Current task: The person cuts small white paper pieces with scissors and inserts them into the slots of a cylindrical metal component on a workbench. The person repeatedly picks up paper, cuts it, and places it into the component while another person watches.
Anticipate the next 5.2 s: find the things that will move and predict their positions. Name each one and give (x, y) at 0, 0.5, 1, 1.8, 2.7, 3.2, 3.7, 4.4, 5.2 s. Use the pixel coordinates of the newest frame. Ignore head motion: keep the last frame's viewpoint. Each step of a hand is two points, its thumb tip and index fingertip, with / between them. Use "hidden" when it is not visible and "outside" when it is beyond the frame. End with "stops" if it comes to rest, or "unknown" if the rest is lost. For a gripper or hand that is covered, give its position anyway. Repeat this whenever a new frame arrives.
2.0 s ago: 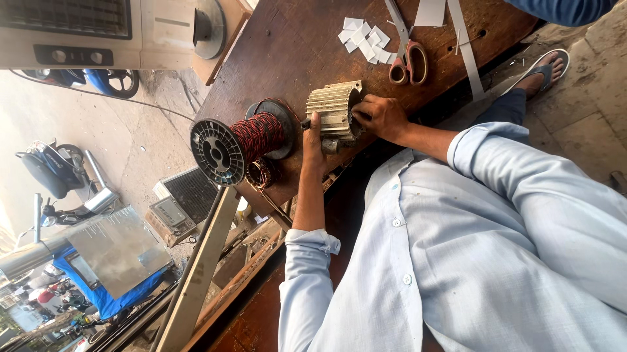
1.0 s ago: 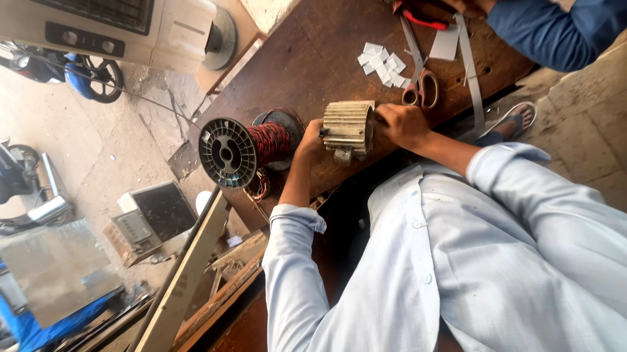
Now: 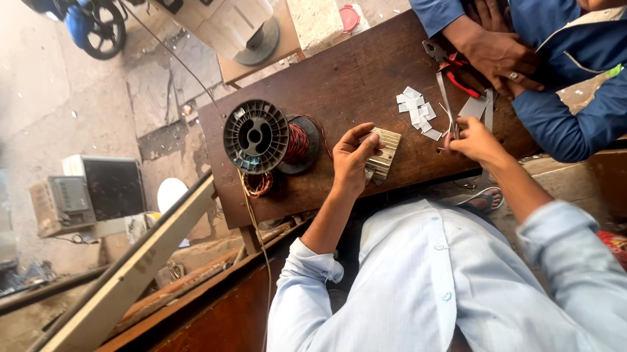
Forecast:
scissors with reddish-brown handles: (450, 117) (420, 156) (424, 158) (428, 158) (458, 117) stops
small white paper piece: (365, 132) (402, 130) (411, 128) (413, 130) (424, 156) (430, 164) (436, 166) (433, 168) (430, 170)
left hand: (374, 137)/(373, 127) (400, 131)/(401, 123) (406, 131)/(406, 125) (406, 134)/(407, 128) (418, 158)/(422, 154) (427, 167)/(431, 163) (430, 172)/(434, 166) (436, 162)/(431, 161) (422, 161)/(426, 165)
right hand: (445, 143)/(457, 118) (412, 198)/(419, 141) (432, 206)/(422, 151) (431, 199)/(427, 150) (433, 156)/(427, 154) (439, 169)/(434, 162) (442, 172)/(438, 165) stops

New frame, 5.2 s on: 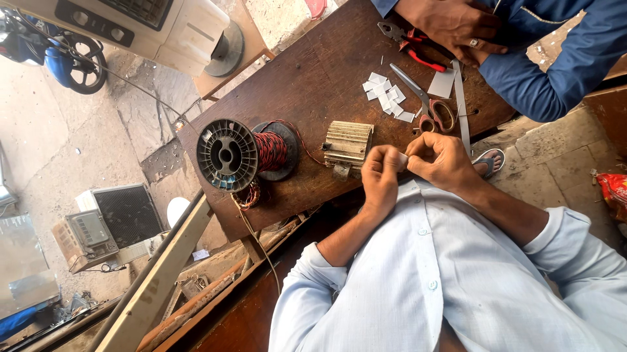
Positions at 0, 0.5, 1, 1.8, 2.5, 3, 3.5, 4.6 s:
ribbed cylindrical metal motor housing: (348, 143) (348, 143) (348, 143) (348, 143) (341, 139) (330, 143) stops
small white paper piece: (402, 160) (405, 162) (403, 152) (382, 159) (384, 145) hidden hidden hidden
left hand: (392, 152)/(398, 156) (401, 165)/(401, 159) (392, 160)/(397, 152) (377, 163)/(378, 163) (353, 146)/(335, 140) (338, 137)/(324, 127) (341, 135)/(327, 126) (341, 132)/(327, 123)
right hand: (410, 159)/(409, 155) (408, 165)/(408, 154) (410, 152)/(405, 148) (389, 167)/(391, 160) (384, 152)/(390, 143) (359, 151)/(357, 150) (351, 148)/(354, 145) (353, 144)/(349, 141)

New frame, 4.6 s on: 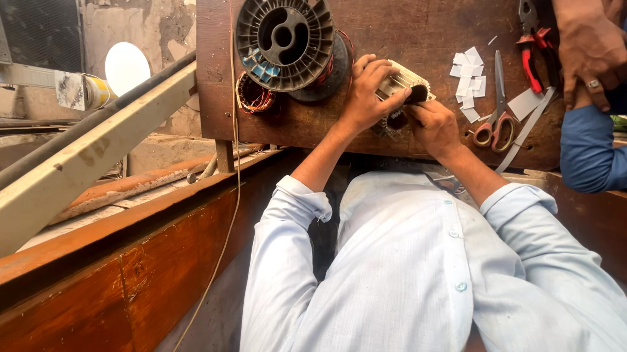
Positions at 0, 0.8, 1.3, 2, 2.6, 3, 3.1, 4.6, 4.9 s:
ribbed cylindrical metal motor housing: (401, 93) (472, 106) (474, 104) (455, 115) (435, 129) (416, 123) (420, 126) (496, 136) (496, 136)
scissors with reddish-brown handles: (501, 108) (501, 108) (501, 108) (501, 108) (501, 108) (501, 108) (501, 108) (522, 178) (544, 182)
small white paper piece: hidden hidden hidden hidden hidden hidden hidden (525, 139) (542, 140)
left hand: (407, 93)/(395, 73) (433, 122)/(422, 91) (464, 138)/(457, 101) (427, 110)/(437, 109) (401, 129)/(407, 128) (381, 113)/(378, 117) (391, 122)/(391, 126) (519, 139)/(522, 128) (532, 140)/(535, 130)
right hand: (407, 113)/(407, 107) (500, 109)/(492, 99) (494, 109)/(509, 100) (470, 139)/(469, 130) (444, 144)/(448, 138) (430, 135)/(433, 131) (434, 138)/(438, 134) (474, 214)/(512, 161) (507, 233)/(509, 167)

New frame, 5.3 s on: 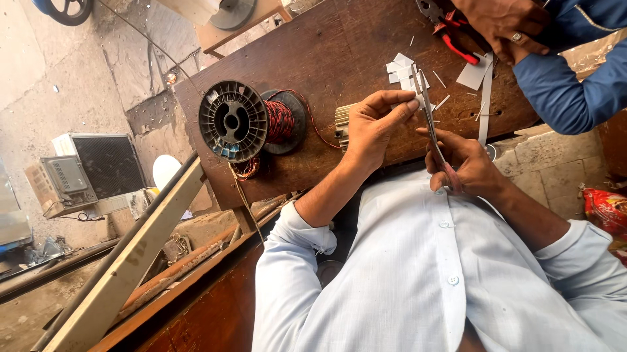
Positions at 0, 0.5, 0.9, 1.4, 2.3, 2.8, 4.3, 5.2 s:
scissors with reddish-brown handles: (432, 133) (433, 133) (432, 134) (444, 96) (447, 88) stops
small white paper piece: (419, 101) (423, 108) (421, 110) (414, 118) (420, 147) (422, 149) (439, 145) (431, 138)
left hand: (409, 106)/(410, 96) (410, 114)/(414, 102) (411, 116)/(413, 105) (407, 127)/(410, 118) (414, 139)/(408, 102) (415, 145)/(407, 105) (437, 151)/(440, 145) (437, 134)/(434, 132)
right hand: (430, 189)/(420, 131) (433, 193)/(422, 131) (428, 193)/(421, 130) (443, 122)/(451, 97) (425, 141)/(426, 125) (427, 144)/(426, 132) (449, 150)/(445, 144) (437, 139)/(443, 135)

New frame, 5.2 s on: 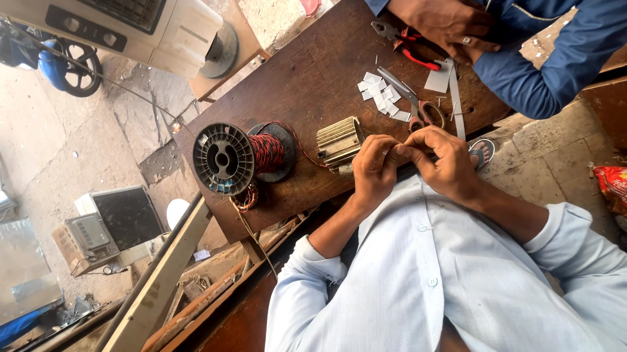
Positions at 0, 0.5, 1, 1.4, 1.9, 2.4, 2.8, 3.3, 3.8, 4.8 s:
small white paper piece: (399, 150) (396, 147) (387, 147) (386, 148) (383, 155) (385, 149) (381, 137) (374, 149) hidden hidden
left hand: (401, 147)/(398, 145) (388, 136)/(390, 140) (380, 139)/(388, 140) (382, 143)/(388, 141) (391, 157)/(387, 149) (383, 152)/(378, 145) (380, 149)/(374, 139) (368, 157)/(368, 149) (374, 143)/(343, 126) (325, 159)/(314, 143)
right hand: (403, 151)/(408, 147) (399, 146)/(400, 140) (396, 148)/(396, 143) (395, 153)/(394, 147) (394, 157)/(399, 148) (390, 149)/(388, 142) (393, 135)/(389, 133) (380, 154)/(383, 149) (390, 138)/(394, 137) (347, 152)/(344, 152)

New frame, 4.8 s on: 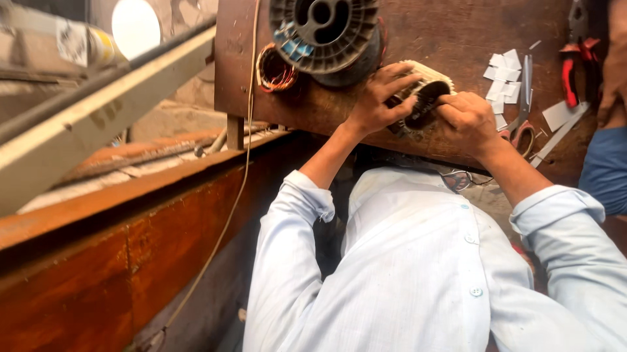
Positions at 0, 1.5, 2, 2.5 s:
ribbed cylindrical metal motor housing: (419, 93) (456, 99) (529, 114) (525, 125)
left hand: (411, 101)/(418, 76) (482, 122)/(485, 98) (463, 89)/(472, 82) (495, 102)/(500, 101)
right hand: (439, 113)/(440, 111) (481, 105)/(476, 103) (559, 121)/(542, 108) (530, 125)/(541, 113)

